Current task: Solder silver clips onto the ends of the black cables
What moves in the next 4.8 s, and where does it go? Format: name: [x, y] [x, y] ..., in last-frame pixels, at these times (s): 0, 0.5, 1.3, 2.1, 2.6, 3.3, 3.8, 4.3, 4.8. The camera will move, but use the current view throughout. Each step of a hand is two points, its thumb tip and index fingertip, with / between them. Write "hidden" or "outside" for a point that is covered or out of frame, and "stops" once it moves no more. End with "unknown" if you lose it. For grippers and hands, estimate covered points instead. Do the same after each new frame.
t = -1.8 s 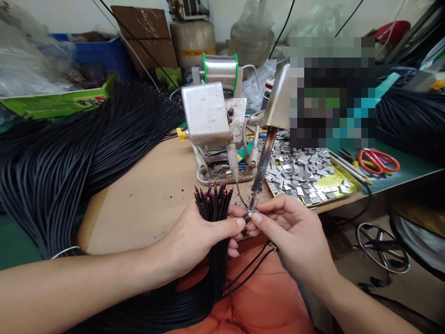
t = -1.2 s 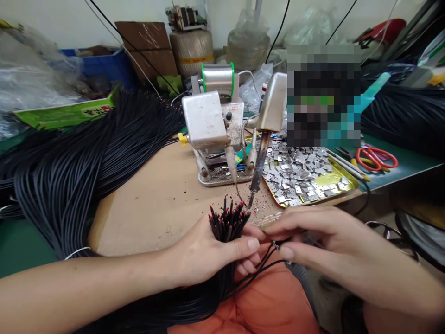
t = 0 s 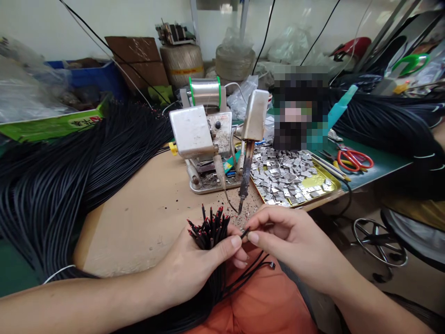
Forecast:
bundle of black cables with red tips: [211, 237] [212, 237] [211, 231] [207, 217] stops
small silver clip: hidden hidden [281, 182] [244, 211] [243, 210] [243, 210] [242, 213] stops
left hand: [246, 236]/[245, 246] [250, 240]/[244, 245] [248, 237]/[242, 229] [237, 225]/[236, 218] [237, 222]/[234, 215] [236, 221]/[233, 215] [241, 225]/[235, 219] stops
right hand: [250, 234]/[249, 234] [252, 237]/[255, 241] [284, 181]/[280, 184] [242, 213]/[246, 206] [242, 212]/[247, 207] [242, 213]/[248, 208] [241, 215]/[247, 211] stops

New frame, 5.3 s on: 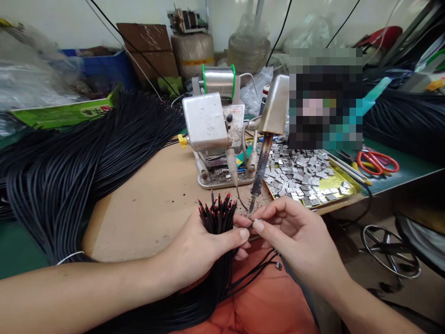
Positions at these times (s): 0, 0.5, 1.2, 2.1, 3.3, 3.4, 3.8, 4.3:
bundle of black cables with red tips: [219, 223] [228, 240] [225, 237] [225, 240] [212, 216] [211, 213] stops
left hand: [260, 230]/[250, 226] [271, 253]/[268, 249] [268, 251]/[255, 245] [268, 248]/[256, 258] [243, 225]/[242, 213] [241, 224]/[241, 212] [241, 224]/[243, 215] [241, 224]/[244, 216]

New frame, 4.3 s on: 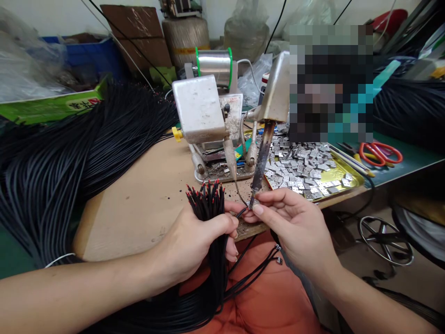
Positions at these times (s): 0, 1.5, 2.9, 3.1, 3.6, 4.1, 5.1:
bundle of black cables with red tips: [209, 209] [212, 214] [213, 215] [213, 215] [214, 218] [231, 245] [220, 236]
left hand: [240, 221]/[244, 212] [247, 225]/[247, 214] [249, 225]/[249, 214] [250, 224]/[248, 215] [255, 228]/[250, 218] [273, 256]/[267, 261] [265, 248]/[252, 244]
right hand: [254, 206]/[258, 200] [251, 212]/[259, 208] stops

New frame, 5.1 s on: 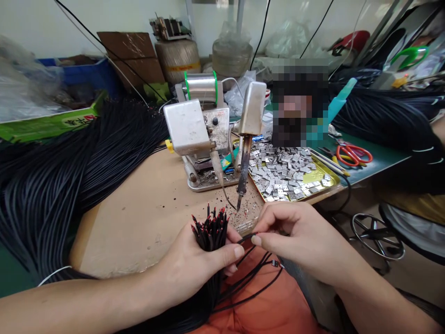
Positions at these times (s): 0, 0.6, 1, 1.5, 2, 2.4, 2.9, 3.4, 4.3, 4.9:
bundle of black cables with red tips: [211, 238] [211, 236] [211, 233] [207, 225] [205, 219] stops
small silver clip: hidden hidden [283, 176] [255, 203] [244, 209] [243, 209] [242, 208] [242, 207] [240, 214] [240, 213]
left hand: [250, 246]/[240, 244] [252, 241]/[243, 246] [250, 243]/[241, 239] [245, 231]/[241, 220] [237, 222]/[234, 215] [236, 220]/[233, 213] [234, 220]/[232, 212] [234, 219]/[232, 212] [239, 223]/[235, 216] [241, 223]/[237, 217]
right hand: [253, 237]/[258, 238] [260, 213]/[262, 215] [289, 176]/[285, 177] [256, 204]/[259, 199] [243, 212]/[248, 203] [243, 209]/[248, 205] [241, 212]/[247, 204] [242, 209]/[247, 204] [239, 215]/[248, 211] [241, 213]/[248, 211]

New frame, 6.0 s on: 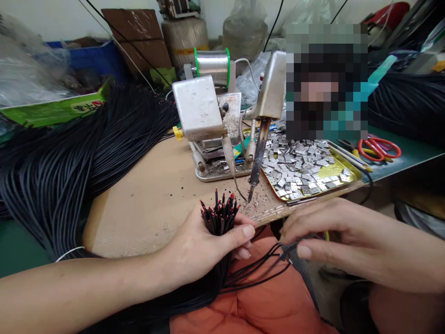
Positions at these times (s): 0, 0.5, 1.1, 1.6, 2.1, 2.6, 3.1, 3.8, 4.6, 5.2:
bundle of black cables with red tips: [220, 224] [232, 236] [217, 225] [219, 224] [219, 224] [218, 222] [215, 217] [214, 214] [212, 205] [211, 204]
small silver clip: hidden hidden hidden hidden [278, 173] [302, 167] [302, 172] [283, 186] [254, 200] [252, 199]
left hand: [261, 228]/[254, 227] [274, 249]/[265, 260] [262, 234]/[251, 237] [261, 233]/[251, 223] [255, 231]/[251, 221] [254, 230]/[251, 220] [254, 222]/[249, 215] [252, 219]/[248, 211] [246, 210]/[244, 204] [242, 210]/[241, 203]
right hand: [283, 239]/[282, 212] [250, 232]/[255, 235] [255, 235]/[265, 232] [292, 171]/[290, 168] [285, 176]/[273, 173] [302, 163]/[298, 162] [301, 168]/[304, 164] [279, 185]/[288, 184] [253, 200]/[261, 197] [252, 202]/[259, 198]

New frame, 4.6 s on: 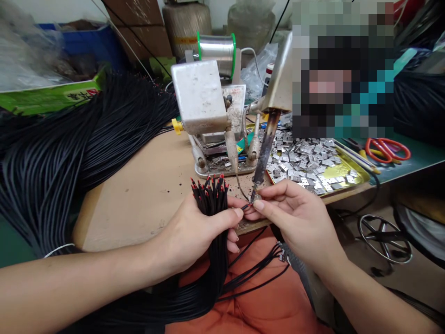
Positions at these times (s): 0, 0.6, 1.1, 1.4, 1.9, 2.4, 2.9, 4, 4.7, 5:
bundle of black cables with red tips: [212, 204] [210, 202] [211, 202] [211, 203] [211, 202] [212, 203] [212, 205] [212, 202] [212, 203] [218, 217]
left hand: [248, 211]/[246, 203] [244, 210]/[243, 202] [246, 210]/[244, 203] [247, 209]/[245, 203] [247, 211]/[244, 203] [251, 213]/[244, 206] [253, 215]/[245, 207] [251, 211]/[244, 202] [255, 215]/[243, 205] [269, 231]/[252, 230]

